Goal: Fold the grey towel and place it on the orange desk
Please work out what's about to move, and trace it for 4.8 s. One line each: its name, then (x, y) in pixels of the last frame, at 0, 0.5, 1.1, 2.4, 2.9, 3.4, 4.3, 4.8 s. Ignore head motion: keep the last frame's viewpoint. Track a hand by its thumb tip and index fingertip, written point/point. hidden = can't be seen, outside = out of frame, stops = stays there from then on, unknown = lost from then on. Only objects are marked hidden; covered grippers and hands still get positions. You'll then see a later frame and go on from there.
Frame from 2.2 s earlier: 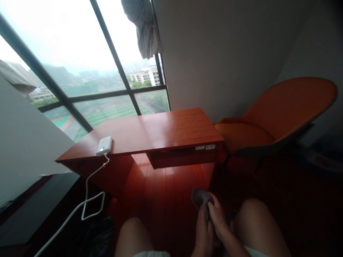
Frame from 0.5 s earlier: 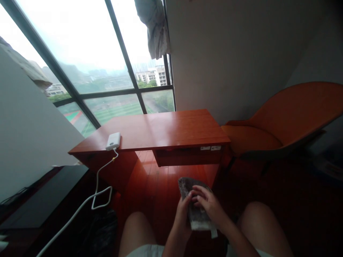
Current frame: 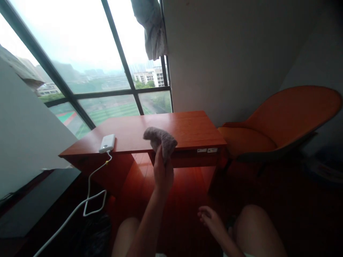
grey towel: (162, 142) (180, 138) stops
left hand: (169, 157)/(165, 144) (188, 154)/(189, 141) (188, 151)/(192, 138) (193, 232)/(194, 220) (192, 230)/(194, 217) (192, 228)/(192, 219) (189, 223)/(191, 228) (188, 222)/(191, 225)
right hand: (203, 213)/(200, 209) (199, 224)/(195, 220) (197, 231)/(194, 226) (192, 229)/(191, 219) (194, 229)/(191, 216) (192, 225)/(191, 217) (188, 223)/(186, 228) (188, 221)/(186, 228)

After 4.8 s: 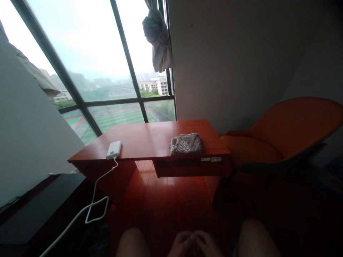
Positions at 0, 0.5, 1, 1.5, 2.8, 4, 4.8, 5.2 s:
left hand: (193, 236)/(196, 239) (195, 240)/(199, 241) (196, 236)/(195, 243) (195, 237)/(198, 241) (193, 234)/(196, 236) (195, 235)/(197, 238) (196, 236)/(197, 240) (197, 237)/(197, 246)

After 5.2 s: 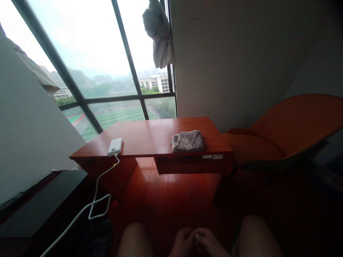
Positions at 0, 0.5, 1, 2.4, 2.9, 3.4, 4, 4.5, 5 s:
left hand: (198, 232)/(198, 241) (198, 232)/(197, 242) (198, 232)/(198, 241) (193, 233)/(192, 237) (194, 235)/(191, 238) (193, 233)/(192, 233) (197, 232)/(195, 242) (196, 238)/(198, 240) (196, 239)/(198, 238)
right hand: (195, 235)/(193, 239) (196, 231)/(194, 241) (196, 231)/(195, 243) (195, 235)/(190, 239) (194, 238)/(191, 241) (194, 240)/(193, 239) (197, 245)/(194, 241) (195, 234)/(195, 240) (194, 234)/(196, 244)

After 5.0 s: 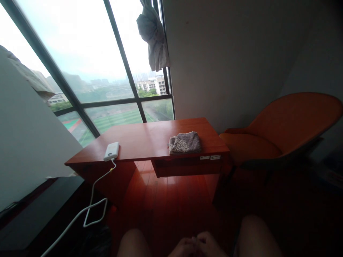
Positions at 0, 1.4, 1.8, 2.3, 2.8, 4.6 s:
left hand: (196, 243)/(198, 241) (195, 237)/(193, 239) (196, 235)/(195, 241) (196, 233)/(193, 242) (194, 232)/(193, 240) (196, 156)/(196, 151)
right hand: (194, 237)/(196, 248) (196, 239)/(195, 238) (196, 236)/(196, 239) (193, 235)/(195, 244) (196, 238)/(195, 242) (208, 217)/(209, 216)

